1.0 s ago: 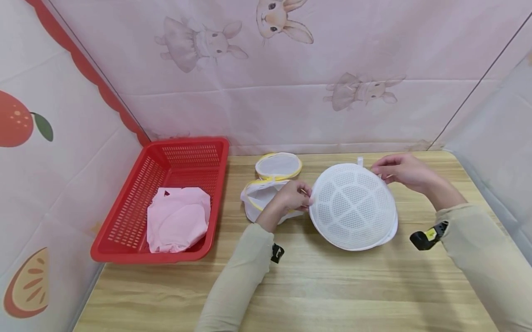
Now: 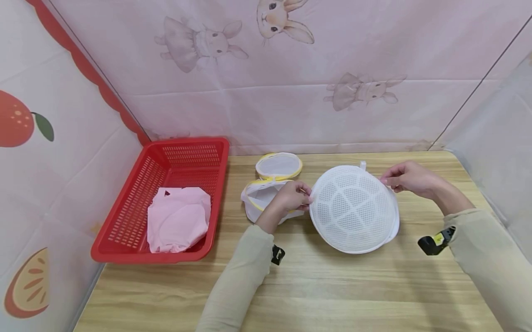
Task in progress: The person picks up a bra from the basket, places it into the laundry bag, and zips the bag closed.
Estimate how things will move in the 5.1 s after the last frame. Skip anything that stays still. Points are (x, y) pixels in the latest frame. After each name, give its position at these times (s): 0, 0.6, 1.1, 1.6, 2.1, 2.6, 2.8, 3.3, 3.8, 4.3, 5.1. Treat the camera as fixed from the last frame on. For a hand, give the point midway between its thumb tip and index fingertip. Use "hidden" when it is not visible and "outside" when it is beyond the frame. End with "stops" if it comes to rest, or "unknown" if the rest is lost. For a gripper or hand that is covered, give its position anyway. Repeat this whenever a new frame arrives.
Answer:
left hand: (309, 199) (319, 177) (321, 181) (318, 185) (320, 184) (321, 183) (321, 186) (320, 186) (317, 184) (316, 185) (324, 178)

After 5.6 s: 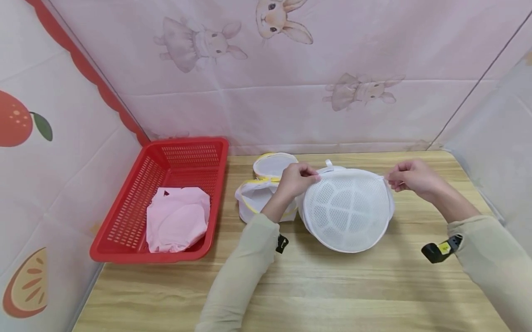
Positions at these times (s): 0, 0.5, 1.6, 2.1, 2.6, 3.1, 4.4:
large round white mesh laundry bag: (347, 208) (354, 207) (356, 208) (353, 208) (354, 207) (359, 205) (354, 208)
left hand: (316, 178) (321, 175) (325, 176) (322, 174) (319, 176) (328, 172) (318, 179)
right hand: (381, 179) (388, 173) (382, 167) (386, 172) (394, 179) (393, 166) (393, 173)

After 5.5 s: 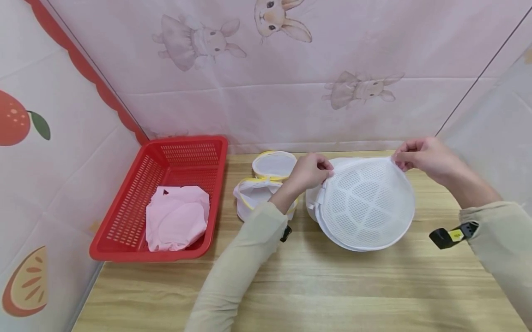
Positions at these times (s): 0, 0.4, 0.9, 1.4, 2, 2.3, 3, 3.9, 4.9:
large round white mesh laundry bag: (363, 204) (356, 202) (361, 198) (361, 198) (355, 200) (352, 201) (355, 199) (349, 199) (359, 200)
left hand: (328, 173) (316, 171) (318, 171) (329, 168) (319, 166) (314, 168) (323, 163) (312, 164) (322, 165)
right hand: (389, 159) (395, 169) (392, 159) (382, 152) (386, 162) (389, 167) (387, 160) (388, 169) (383, 157)

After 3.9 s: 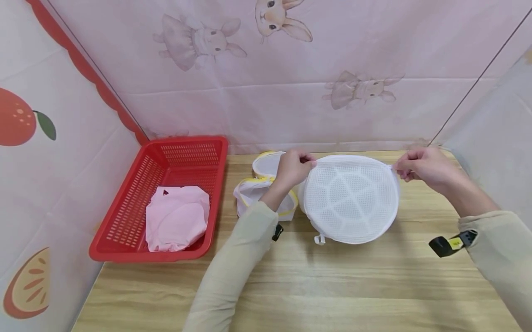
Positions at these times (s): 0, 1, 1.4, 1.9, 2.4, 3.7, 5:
large round white mesh laundry bag: (350, 198) (360, 200) (359, 203) (355, 201) (359, 199) (360, 200) (365, 201)
left hand: (313, 163) (323, 165) (320, 168) (312, 168) (317, 169) (317, 171) (328, 170)
right hand: (389, 169) (384, 157) (384, 160) (394, 170) (390, 164) (395, 164) (383, 156)

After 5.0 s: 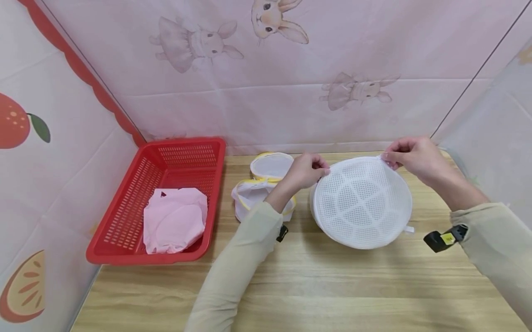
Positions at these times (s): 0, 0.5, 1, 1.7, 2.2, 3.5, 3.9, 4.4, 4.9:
large round white mesh laundry bag: (362, 202) (357, 202) (357, 202) (360, 205) (358, 204) (356, 205) (356, 207) (351, 207) (351, 205)

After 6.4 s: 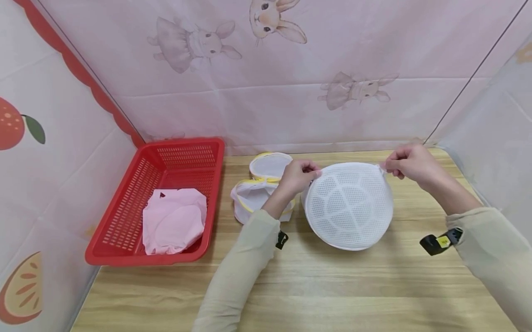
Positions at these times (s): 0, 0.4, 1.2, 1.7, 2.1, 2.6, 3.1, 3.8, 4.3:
large round white mesh laundry bag: (348, 206) (348, 206) (349, 197) (347, 198) (348, 194) (349, 193) (346, 195) (347, 194) (364, 187)
left hand: (317, 173) (316, 172) (310, 180) (305, 186) (306, 176) (308, 174) (289, 173) (251, 176) (221, 170)
right hand: (380, 168) (383, 169) (383, 174) (380, 186) (382, 190) (384, 192) (381, 195) (382, 198) (403, 188)

